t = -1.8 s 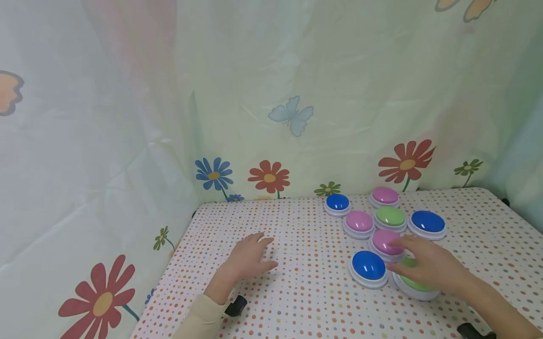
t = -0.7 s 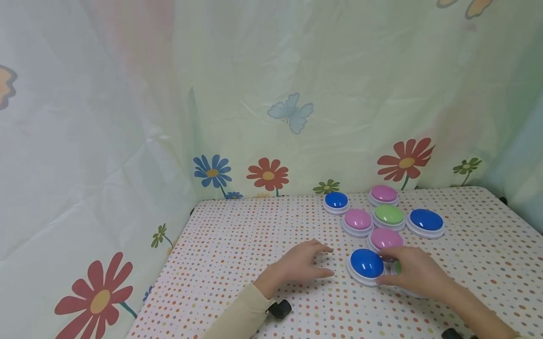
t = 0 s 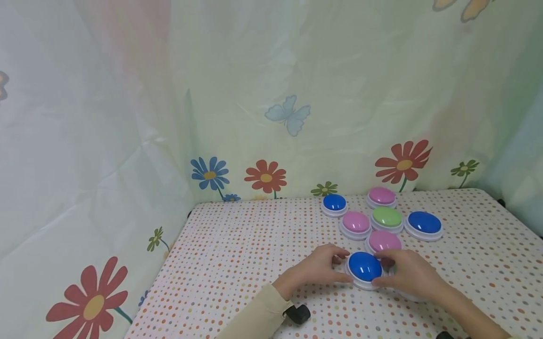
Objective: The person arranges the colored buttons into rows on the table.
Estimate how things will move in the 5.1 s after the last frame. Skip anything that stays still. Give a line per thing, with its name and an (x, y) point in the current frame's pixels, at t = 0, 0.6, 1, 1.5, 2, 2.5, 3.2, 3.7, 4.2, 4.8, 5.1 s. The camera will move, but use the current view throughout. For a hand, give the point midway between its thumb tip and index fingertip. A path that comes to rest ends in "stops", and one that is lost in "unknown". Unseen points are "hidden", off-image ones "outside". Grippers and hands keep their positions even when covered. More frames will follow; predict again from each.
blue dome button with white base: (365, 268) (362, 268) (358, 267) (342, 253) (327, 236) (319, 225) (322, 223) stops
left hand: (363, 267) (368, 267) (364, 265) (348, 252) (334, 234) (327, 224) (329, 221) (331, 220) (331, 221) (333, 214) (334, 204)
right hand: (384, 271) (381, 271) (376, 270) (358, 254) (343, 235) (336, 224) (339, 221) (341, 221) (341, 222) (353, 208) (353, 202)

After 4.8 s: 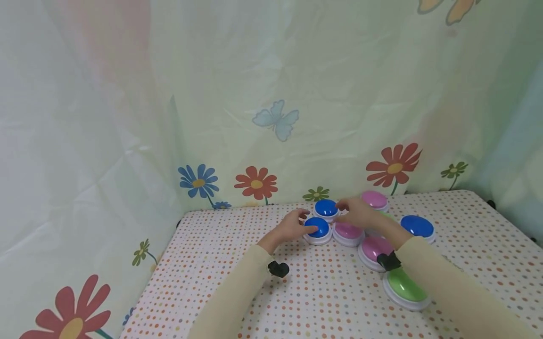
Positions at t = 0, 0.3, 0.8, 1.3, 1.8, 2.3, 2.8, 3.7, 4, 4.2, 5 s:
blue dome button with white base: (326, 209) (326, 209) (326, 210) (326, 209) (325, 209) (321, 206) (308, 203) (287, 218) (285, 220) (285, 223) (286, 227)
left hand: (326, 219) (327, 209) (332, 205) (335, 207) (336, 207) (332, 204) (319, 202) (298, 214) (296, 218) (296, 220) (296, 224)
right hand: (345, 213) (345, 207) (344, 206) (341, 209) (341, 209) (337, 204) (324, 201) (302, 215) (301, 219) (300, 222) (302, 225)

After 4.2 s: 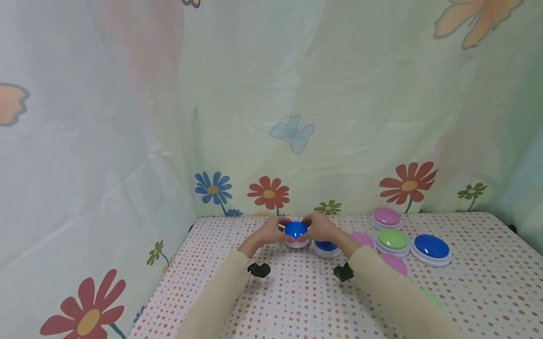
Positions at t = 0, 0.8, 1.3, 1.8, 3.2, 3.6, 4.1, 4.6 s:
left hand: (306, 231) (307, 234) (307, 237) (307, 237) (333, 226) (353, 233) (363, 238) (368, 244)
right hand: (311, 232) (312, 236) (312, 238) (313, 238) (350, 222) (365, 229) (376, 238) (377, 243)

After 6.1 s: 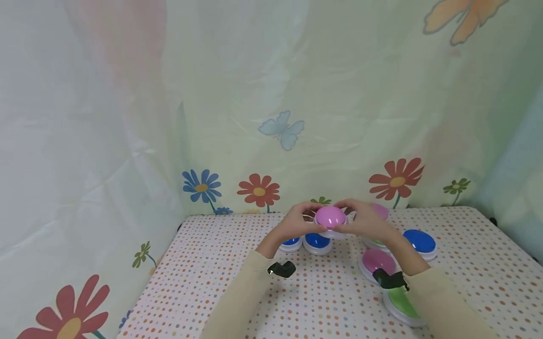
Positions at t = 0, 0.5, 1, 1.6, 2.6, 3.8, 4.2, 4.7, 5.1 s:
pink dome button with white base: (330, 220) (309, 225) (289, 227) (274, 226) (262, 224) (261, 233) stops
left hand: (339, 219) (317, 224) (297, 227) (282, 225) (273, 222) (271, 230) stops
right hand: (344, 217) (322, 224) (303, 227) (286, 225) (275, 223) (275, 229) stops

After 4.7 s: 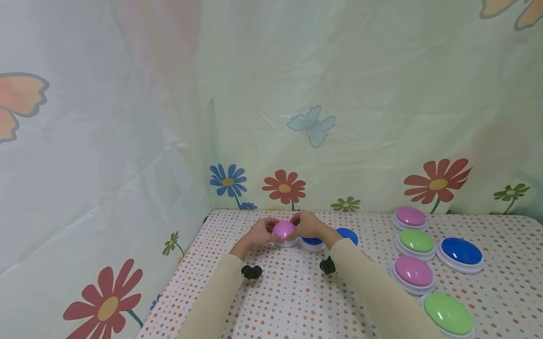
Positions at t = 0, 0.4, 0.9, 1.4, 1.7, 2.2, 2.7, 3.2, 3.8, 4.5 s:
left hand: (295, 230) (295, 232) (294, 230) (291, 217) (300, 217) (329, 223) (364, 245) (389, 263) (413, 271) (421, 272)
right hand: (300, 230) (299, 231) (300, 229) (306, 224) (323, 222) (364, 229) (403, 246) (437, 269) (436, 274) (433, 273)

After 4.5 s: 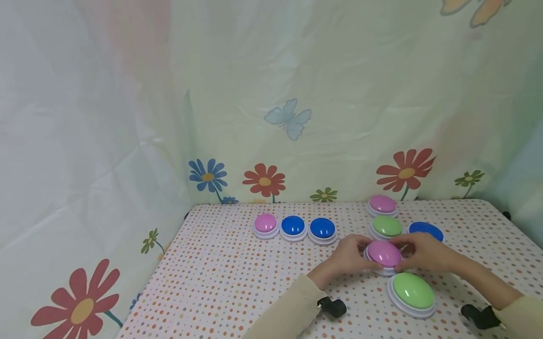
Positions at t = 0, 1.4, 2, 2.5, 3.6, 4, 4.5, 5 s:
pink dome button with white base: (384, 256) (333, 243) (294, 224) (267, 214) (239, 212) (240, 217) (240, 221) (240, 223)
left hand: (390, 255) (339, 241) (301, 222) (277, 212) (251, 210) (251, 214) (252, 218) (252, 220)
right hand: (401, 256) (349, 242) (310, 224) (282, 212) (255, 210) (255, 213) (256, 218) (256, 219)

